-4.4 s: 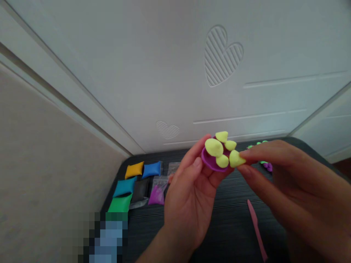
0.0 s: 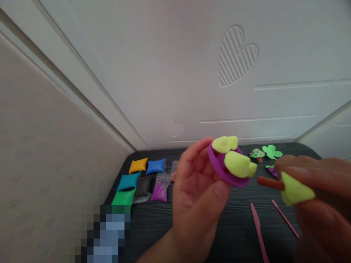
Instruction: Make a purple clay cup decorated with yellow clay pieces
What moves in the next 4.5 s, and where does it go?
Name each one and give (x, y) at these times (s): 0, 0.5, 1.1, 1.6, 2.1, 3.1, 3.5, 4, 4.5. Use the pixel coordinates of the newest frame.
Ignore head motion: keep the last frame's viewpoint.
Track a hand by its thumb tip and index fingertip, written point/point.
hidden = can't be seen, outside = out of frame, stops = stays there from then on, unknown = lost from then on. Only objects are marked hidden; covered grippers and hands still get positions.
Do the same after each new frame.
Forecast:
purple clay cup with yellow pieces: (229, 162) (228, 162) (215, 156) (218, 157) (220, 161) (226, 160) (227, 160) (225, 162) (215, 153)
yellow clay cone with brown stem: hidden hidden (265, 169) (255, 189) (247, 197) (246, 215) (245, 215) (256, 187) (265, 174)
left hand: (228, 180)/(211, 143) (207, 154)/(231, 148) (202, 150)/(221, 150) (201, 149)/(220, 147) (201, 152)/(224, 151) (206, 151)/(228, 146) (207, 151)/(227, 147) (204, 152)/(227, 150) (199, 146)/(221, 142)

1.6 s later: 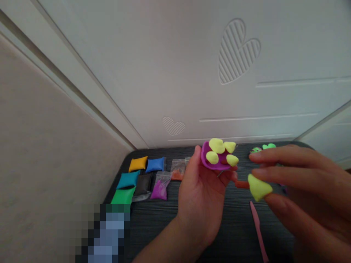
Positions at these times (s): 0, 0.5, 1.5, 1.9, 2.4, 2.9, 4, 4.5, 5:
purple clay cup with yellow pieces: (218, 156) (221, 159) (226, 158) (227, 159) (225, 160) (216, 151) (185, 140) (210, 150) (218, 156)
yellow clay cone with brown stem: (257, 188) (248, 196) (247, 214) (246, 214) (257, 186) (266, 173) (224, 167) hidden hidden
left hand: (201, 148)/(220, 145) (200, 150)/(224, 149) (206, 149)/(228, 144) (207, 149)/(228, 145) (204, 150)/(228, 148) (199, 145)/(221, 140) (178, 140)/(189, 134) (196, 145)/(213, 138) (218, 154)/(204, 133)
right hand: (269, 202)/(254, 178) (257, 206)/(245, 188) (253, 225)/(245, 206) (250, 223)/(244, 205) (265, 204)/(258, 183) (272, 182)/(266, 164) (233, 158)/(230, 151) (214, 170)/(213, 135) (225, 176)/(218, 141)

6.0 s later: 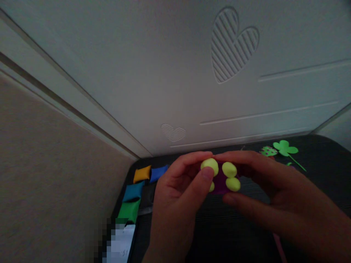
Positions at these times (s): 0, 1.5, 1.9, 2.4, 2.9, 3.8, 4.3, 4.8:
purple clay cup with yellow pieces: (220, 178) (220, 174) (220, 175) (221, 175) (225, 168) (231, 167) (219, 158) (232, 183)
left hand: (212, 168)/(210, 157) (209, 165)/(208, 154) (206, 163)/(206, 154) (206, 162)/(206, 153) (217, 173)/(206, 159) (240, 195)/(201, 141) (224, 178)/(204, 144) (234, 203)/(222, 173)
right hand: (225, 200)/(214, 156) (227, 195)/(214, 155) (225, 197)/(212, 156) (227, 195)/(213, 157) (230, 190)/(221, 154) (236, 185)/(230, 147) (237, 180)/(230, 143) (280, 191)/(267, 164)

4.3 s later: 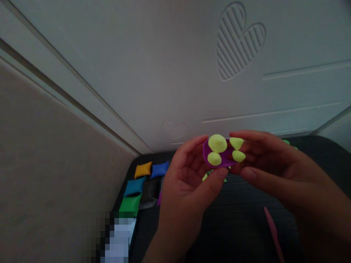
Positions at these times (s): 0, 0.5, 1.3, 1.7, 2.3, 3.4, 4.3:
purple clay cup with yellow pieces: (223, 152) (235, 180) (226, 211) (225, 210) (224, 210) (225, 211) (226, 215)
left hand: (227, 172)/(208, 138) (236, 197)/(225, 168) (216, 220)/(217, 201) (216, 215)/(217, 204) (217, 215)/(218, 205) (218, 216)/(217, 206) (232, 223)/(223, 193)
right hand: (240, 173)/(234, 138) (282, 185)/(270, 159) (243, 221)/(236, 204) (239, 217)/(233, 209) (236, 215)/(231, 209) (238, 219)/(233, 212) (238, 224)/(233, 218)

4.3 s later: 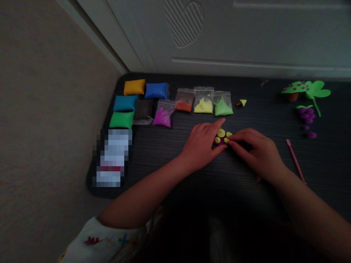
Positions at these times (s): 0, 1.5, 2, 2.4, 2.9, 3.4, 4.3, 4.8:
yellow clay cone with brown stem: (242, 102) (242, 102) (242, 102) (242, 102) (242, 102) (249, 105) (230, 140) (244, 133)
left hand: (225, 146)/(224, 120) (224, 145)/(225, 123) (224, 146)/(225, 123) (225, 146)/(225, 123) (217, 146)/(224, 122) (221, 137)/(221, 122) (224, 146)/(229, 143) (221, 140)/(226, 133)
right hand: (232, 145)/(228, 141) (228, 145)/(225, 142) (228, 145)/(225, 142) (229, 145)/(227, 137) (261, 104)/(256, 101) (253, 106)/(247, 102) (231, 144)/(232, 137) (251, 140)/(247, 134)

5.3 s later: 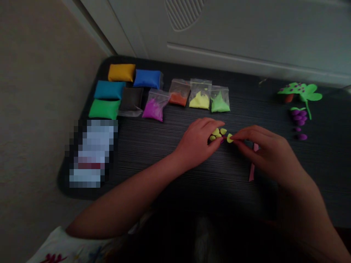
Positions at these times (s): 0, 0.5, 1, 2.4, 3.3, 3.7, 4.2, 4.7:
yellow clay cone with brown stem: (230, 138) (227, 139) (223, 140) stops
left hand: (221, 138)/(225, 125) (220, 138)/(224, 125) (218, 137)/(223, 124) (214, 142)/(226, 122) (216, 136)/(223, 121) (215, 137)/(225, 122) (213, 141)/(226, 123) (215, 141)/(224, 134)
right hand: (238, 144)/(232, 141) (236, 146)/(227, 143) (233, 147)/(224, 143) (230, 146)/(226, 141) (230, 147)/(225, 142) (229, 148)/(223, 143) stops

